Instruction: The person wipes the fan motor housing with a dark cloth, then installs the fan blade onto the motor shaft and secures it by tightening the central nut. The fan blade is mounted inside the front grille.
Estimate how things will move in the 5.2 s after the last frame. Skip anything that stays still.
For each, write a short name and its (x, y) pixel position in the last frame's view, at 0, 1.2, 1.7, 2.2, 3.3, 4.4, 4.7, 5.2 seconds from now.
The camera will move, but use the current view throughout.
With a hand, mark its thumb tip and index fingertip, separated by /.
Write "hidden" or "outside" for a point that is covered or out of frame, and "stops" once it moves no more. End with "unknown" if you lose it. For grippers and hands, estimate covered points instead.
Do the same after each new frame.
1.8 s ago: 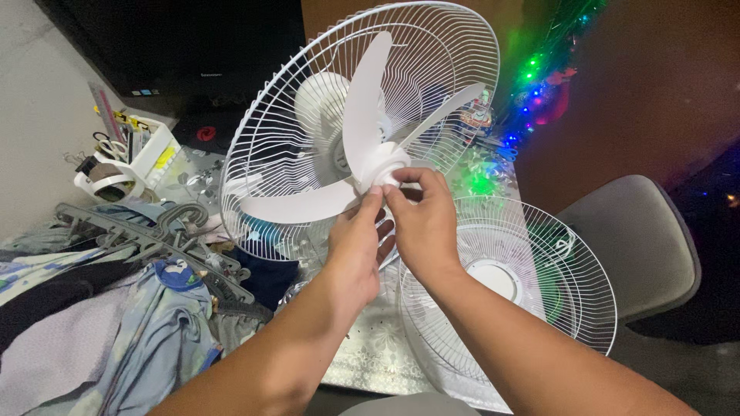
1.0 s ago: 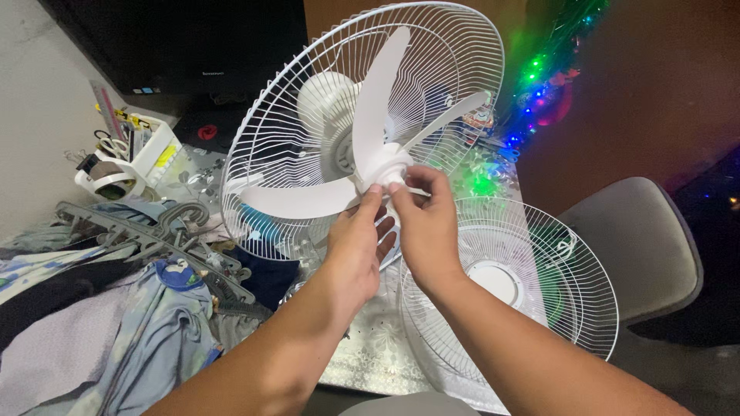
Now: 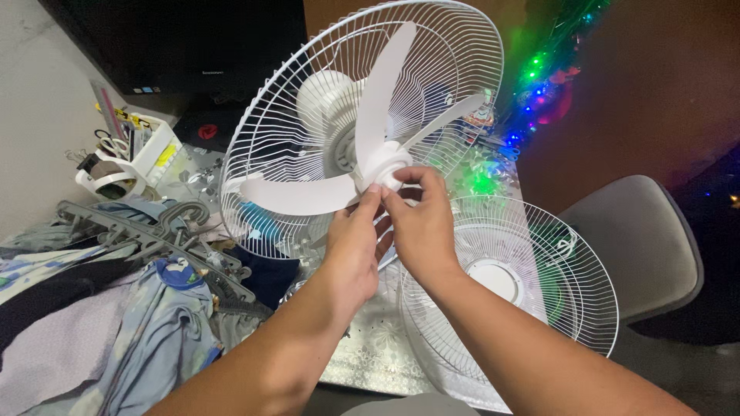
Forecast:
left hand: (374, 190)/(376, 191) (351, 186)/(365, 191) (350, 189)/(364, 190) (351, 189)/(359, 193) (350, 192)/(357, 196) stops
right hand: (387, 189)/(399, 178) (401, 178)/(401, 183) (395, 183)/(400, 184) (390, 186)/(403, 180) (393, 182)/(402, 182) (407, 178)/(405, 182) (392, 187)/(403, 179) (397, 185)/(406, 177)

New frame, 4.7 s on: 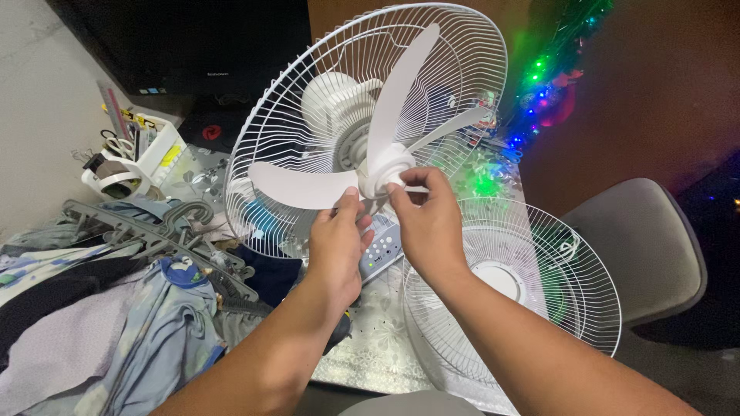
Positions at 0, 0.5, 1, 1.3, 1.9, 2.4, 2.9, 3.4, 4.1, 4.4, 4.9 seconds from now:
right hand: (392, 187)/(403, 180) (397, 186)/(406, 178) (402, 181)/(402, 184) (391, 191)/(400, 180) (413, 179)/(400, 184) (401, 178)/(402, 181) (392, 205)/(386, 192) (423, 186)/(399, 199) (395, 180)/(400, 181) (380, 185)/(392, 178) (391, 170)/(397, 169)

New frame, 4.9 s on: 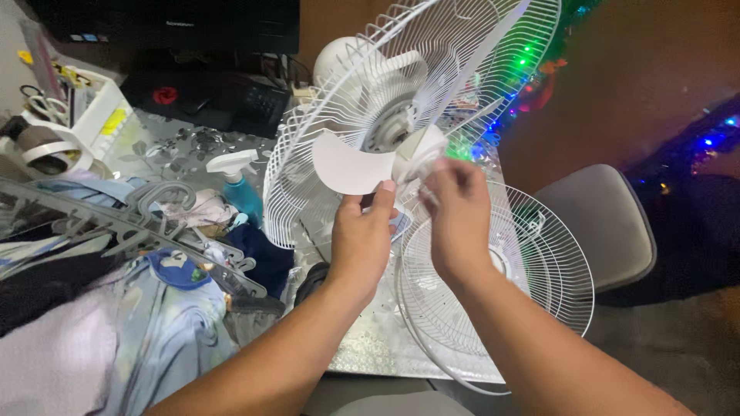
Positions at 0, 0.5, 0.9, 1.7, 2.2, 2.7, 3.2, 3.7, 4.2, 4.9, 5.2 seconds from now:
white plastic fan blade: (416, 150) (418, 152) (417, 149) (424, 153) (426, 156) (424, 157) (428, 156) (431, 154) (430, 154) (440, 155) (456, 135)
white plastic blade nut: (429, 164) (431, 170) (430, 165) (435, 169) (436, 175) (438, 174) (439, 173) (441, 172) (443, 172) (446, 171) (448, 169)
left hand: (390, 186)/(389, 181) (392, 190)/(394, 192) (391, 186)/(396, 188) (395, 186)/(395, 187) (394, 188)/(395, 186) (394, 193)/(391, 191) (408, 192)/(394, 172) (416, 186)/(413, 179) (418, 185)/(414, 176) (446, 226)/(424, 184) (485, 171)/(440, 101)
right hand: (441, 165)/(441, 164) (449, 164)/(429, 167) (426, 170)/(439, 163) (462, 191)/(439, 200) (442, 174)/(444, 172) (428, 187)/(448, 170) (452, 167)/(439, 181) (437, 176)/(447, 169) (449, 170)/(449, 171) (437, 179)/(449, 170) (463, 170)/(445, 173)

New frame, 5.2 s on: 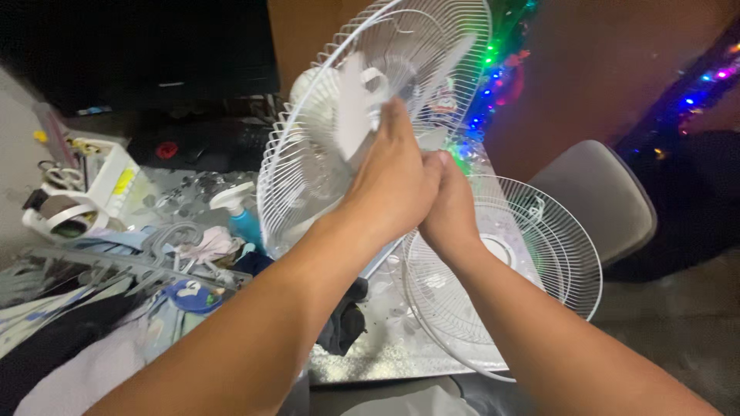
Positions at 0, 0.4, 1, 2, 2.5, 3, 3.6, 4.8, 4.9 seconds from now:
white plastic fan blade: (409, 127) (405, 133) (394, 139) (385, 162) (376, 145) (396, 136) (411, 143) (393, 139) (395, 138)
left hand: (441, 155)/(390, 99) (412, 148)/(385, 108) (400, 168)/(370, 119) (399, 218)/(407, 200) (400, 202)/(380, 153) (402, 182)/(391, 139) (414, 189)/(400, 148) (409, 199)/(387, 151) (409, 201)/(388, 151)
right hand: (423, 158)/(410, 165) (403, 172)/(412, 162) (396, 171)/(425, 139) (396, 157)/(408, 130) (400, 153)/(410, 138) (411, 163)/(413, 152) (416, 178)/(424, 160) (408, 156)/(418, 148) (420, 148)/(414, 154)

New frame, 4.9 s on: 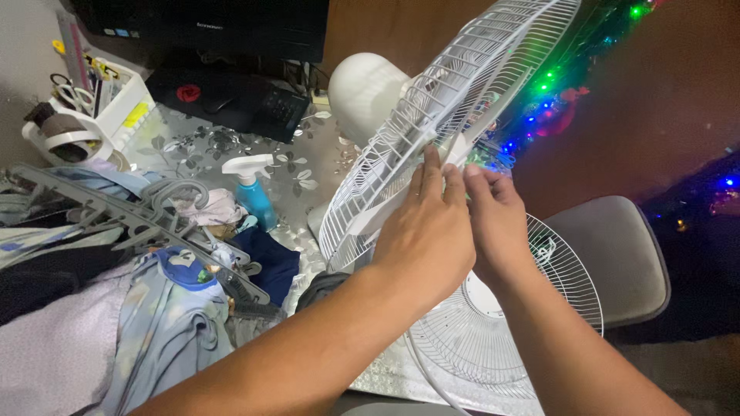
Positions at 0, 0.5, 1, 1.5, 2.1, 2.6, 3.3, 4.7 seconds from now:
white plastic fan blade: (453, 151) (460, 155) (468, 163) (478, 165) stops
white plastic blade nut: (465, 170) (461, 174) (469, 176) stops
left hand: (452, 222)/(442, 164) (443, 218)/(446, 171) (448, 217)/(453, 175) (453, 210)/(464, 177) (454, 212)/(459, 180) stops
right hand: (473, 168)/(463, 172) (466, 177)/(461, 180) (464, 190)/(477, 177) (481, 177)/(476, 182) (481, 187)/(490, 180) (480, 187)/(488, 182) (486, 181)/(485, 178) (476, 181)/(482, 176)

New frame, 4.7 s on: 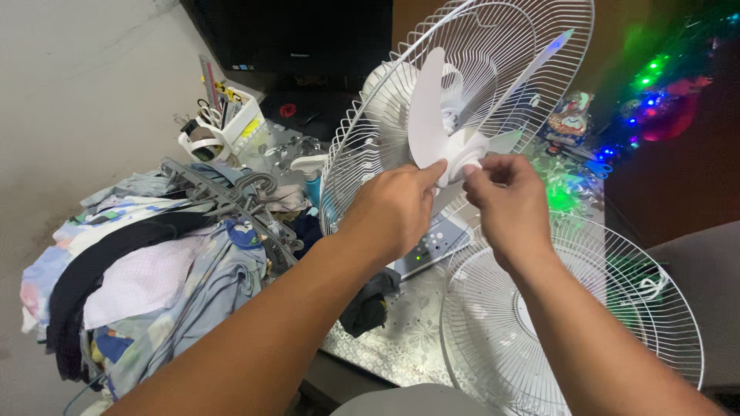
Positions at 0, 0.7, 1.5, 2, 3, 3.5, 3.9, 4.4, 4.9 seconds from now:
left hand: (429, 192)/(441, 166) (430, 195)/(440, 161) (428, 194)/(437, 166) (427, 195)/(436, 165) (434, 197)/(441, 158) (429, 181)/(448, 148) (429, 177)/(447, 149) (427, 179)/(444, 155) (428, 177)/(443, 156)
right hand: (468, 169)/(482, 166) (482, 161)/(471, 163) (457, 183)/(464, 171) (491, 161)/(466, 175) (482, 155)/(459, 167) (469, 160)/(466, 169) (454, 178)/(474, 173) (475, 160)/(457, 183) (468, 163)/(452, 190)

